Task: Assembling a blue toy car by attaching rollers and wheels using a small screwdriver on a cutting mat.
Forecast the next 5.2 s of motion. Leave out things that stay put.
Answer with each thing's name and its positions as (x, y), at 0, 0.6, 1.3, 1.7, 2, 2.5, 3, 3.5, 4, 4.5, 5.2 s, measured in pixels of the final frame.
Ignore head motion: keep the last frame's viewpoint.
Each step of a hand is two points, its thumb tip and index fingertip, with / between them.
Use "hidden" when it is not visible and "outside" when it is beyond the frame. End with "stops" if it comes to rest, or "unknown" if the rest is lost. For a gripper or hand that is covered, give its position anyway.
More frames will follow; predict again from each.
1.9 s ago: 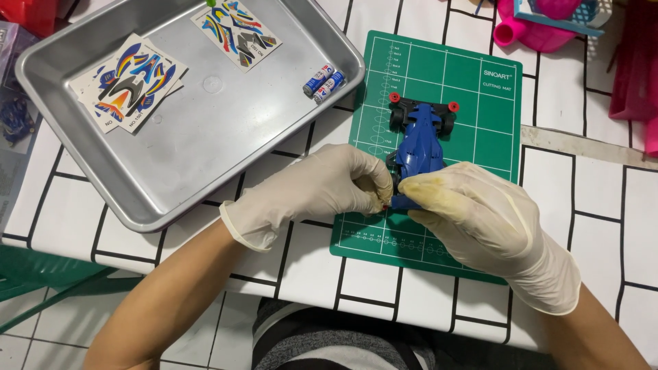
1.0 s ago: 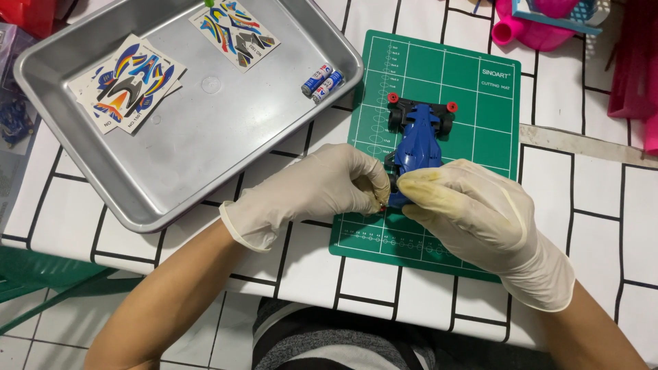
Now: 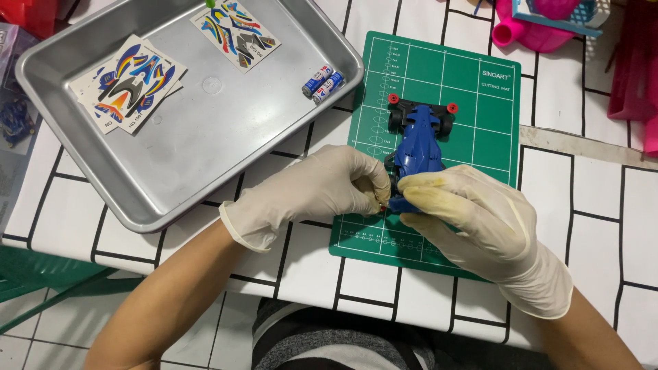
small blue-handled screwdriver: (403, 205) (409, 204) (398, 205) (396, 206) (395, 206) (396, 207) (396, 207) (397, 206) (414, 203) (489, 170) (550, 137)
left hand: (374, 208)/(386, 207) (375, 213)/(385, 207) (375, 212)/(388, 206) (375, 212)/(387, 209) (376, 212)/(387, 207) (375, 211)/(388, 206) (378, 213)/(389, 206) (377, 212)/(389, 206) (376, 212)/(389, 206) (384, 210)/(390, 204) (328, 103)/(338, 101)
right hand: (397, 208)/(410, 195) (397, 210)/(417, 191) (406, 198)/(403, 197) (397, 208)/(405, 202) (398, 206)/(401, 205) (406, 204)/(402, 199) (405, 204)/(399, 201) (401, 222)/(401, 195) (407, 209)/(419, 182) (473, 176)/(507, 132) (536, 141)/(592, 98)

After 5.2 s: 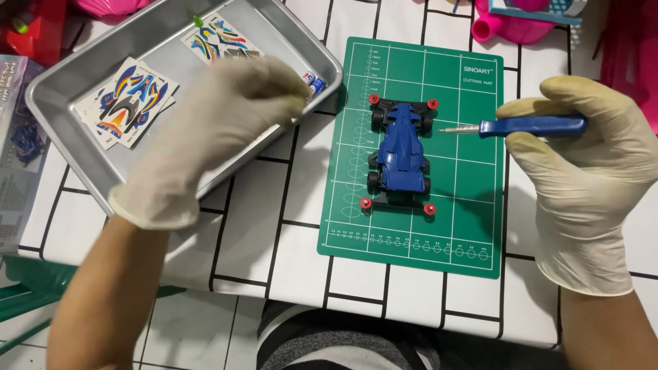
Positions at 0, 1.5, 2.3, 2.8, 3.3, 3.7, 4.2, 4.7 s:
small blue-handled screwdriver: (517, 126) (536, 124) (489, 144) (481, 158) (479, 160) (476, 158) (475, 156) (471, 158)
left hand: (302, 107)/(311, 105) (382, 119)/(408, 110) (399, 152)/(412, 126) (407, 171)/(415, 128) (407, 172)/(414, 122) (407, 162)/(407, 118) (409, 150)/(401, 116) (395, 135)/(404, 118)
right hand: (504, 132)/(553, 86) (521, 129)/(573, 84) (484, 152)/(517, 111) (474, 167)/(510, 121) (473, 171)/(508, 130) (470, 169)/(511, 135) (479, 170)/(516, 130) (469, 170)/(507, 128)

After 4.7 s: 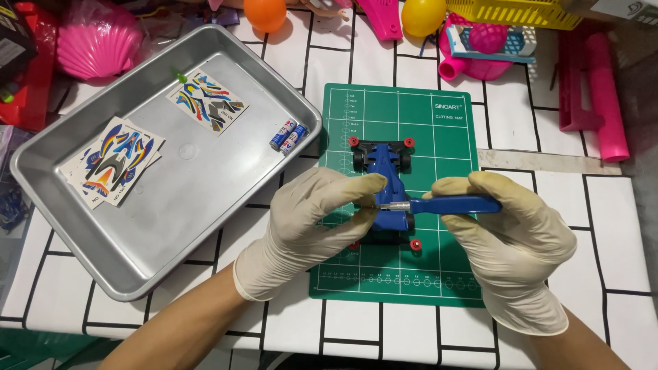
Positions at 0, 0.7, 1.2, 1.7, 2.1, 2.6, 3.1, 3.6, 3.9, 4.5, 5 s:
small blue-handled screwdriver: (444, 206) (453, 197) (452, 198) (447, 199) (448, 200) (478, 177) (465, 115) (430, 112) stops
tiny metal screw: (377, 207) (379, 204) (379, 205) (380, 206) (379, 207) (400, 182) (414, 142) (407, 141) stops
left hand: (372, 187)/(376, 178) (380, 194)/(373, 182) (377, 190)/(373, 181) (373, 193)/(372, 185) (373, 193)/(374, 187) (369, 185)/(375, 170) (355, 195)/(393, 187) (356, 208)/(395, 190) (357, 201)/(394, 190) stops
right hand: (444, 216)/(473, 178) (453, 203)/(489, 168) (452, 204)/(486, 171) (447, 208)/(474, 176) (451, 209)/(481, 177) (480, 183)/(519, 152) (466, 116)/(487, 75) (430, 112)/(437, 73) (428, 112)/(435, 74) (426, 115)/(432, 78) (421, 117)/(427, 83)

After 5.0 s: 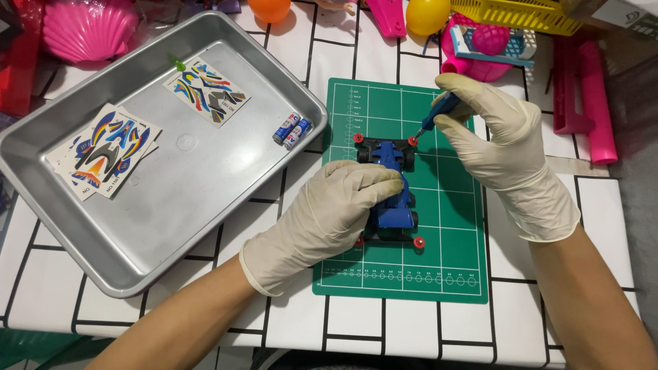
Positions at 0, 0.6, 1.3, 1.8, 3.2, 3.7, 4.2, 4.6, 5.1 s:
small blue-handled screwdriver: (438, 111) (436, 115) (434, 116) (435, 118) (439, 134) (436, 144) (438, 150) (437, 154) (434, 161)
tiny metal screw: (414, 140) hidden hidden hidden hidden (364, 154) stops
left hand: (366, 198)/(404, 186) (365, 193)/(403, 187) (363, 194)/(402, 188) (365, 197)/(403, 189) (364, 161)/(363, 150) (346, 143)/(354, 128) (351, 154)/(361, 137) (357, 162)/(365, 135) (358, 162)/(355, 131)
right hand: (431, 114)/(440, 79) (431, 117)/(436, 86) (431, 118)/(433, 87) (433, 116)/(438, 93) (447, 134)/(479, 110) (445, 146)/(481, 118) (446, 154)/(477, 132) (442, 161)/(480, 137) (433, 170)/(471, 153)

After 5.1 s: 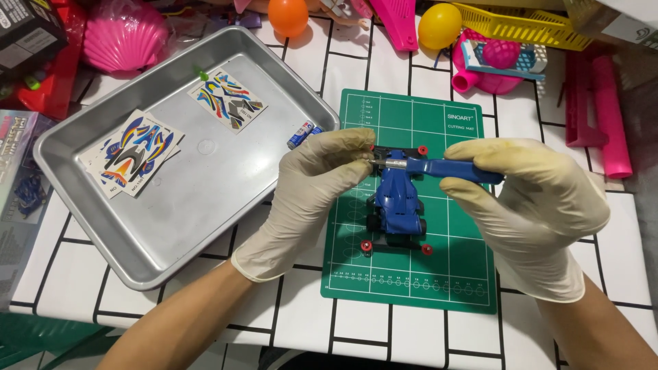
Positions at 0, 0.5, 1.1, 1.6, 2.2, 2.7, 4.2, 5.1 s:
small blue-handled screwdriver: (440, 169) (435, 176) (431, 181) (440, 174) (475, 115) (450, 122) (444, 128) (448, 130)
tiny metal screw: (371, 161) (369, 164) (373, 168) (374, 170) (426, 139) (424, 149) stops
left hand: (367, 168)/(365, 139) (365, 167)/(359, 137) (371, 175)/(368, 144) (377, 182)/(373, 140) (385, 184)/(404, 172) (396, 199)/(408, 186) (390, 202)/(408, 187) (390, 203)/(408, 187)
right hand: (439, 178)/(476, 162) (428, 201)/(456, 170) (427, 178)/(436, 171) (440, 178)/(475, 150) (468, 115)/(497, 72) (450, 122)/(455, 87) (445, 129)/(441, 102) (439, 134)/(450, 111)

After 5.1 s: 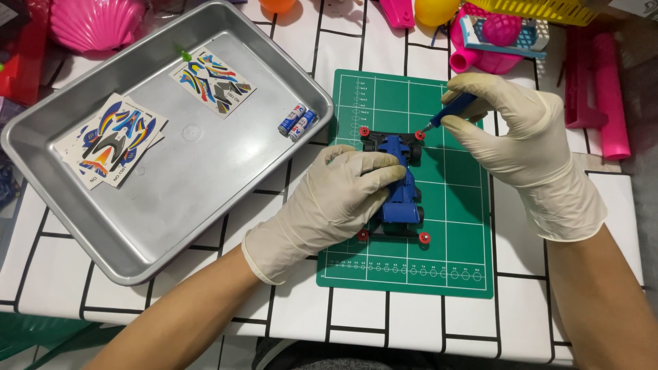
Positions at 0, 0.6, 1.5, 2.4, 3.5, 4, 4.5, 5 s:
right hand: (439, 116)/(451, 90) (439, 116)/(450, 90) (458, 107)/(446, 75) (438, 115)/(443, 86) (438, 116)/(451, 75) (436, 119)/(448, 82) (433, 120)/(448, 75) (438, 122)/(443, 82)

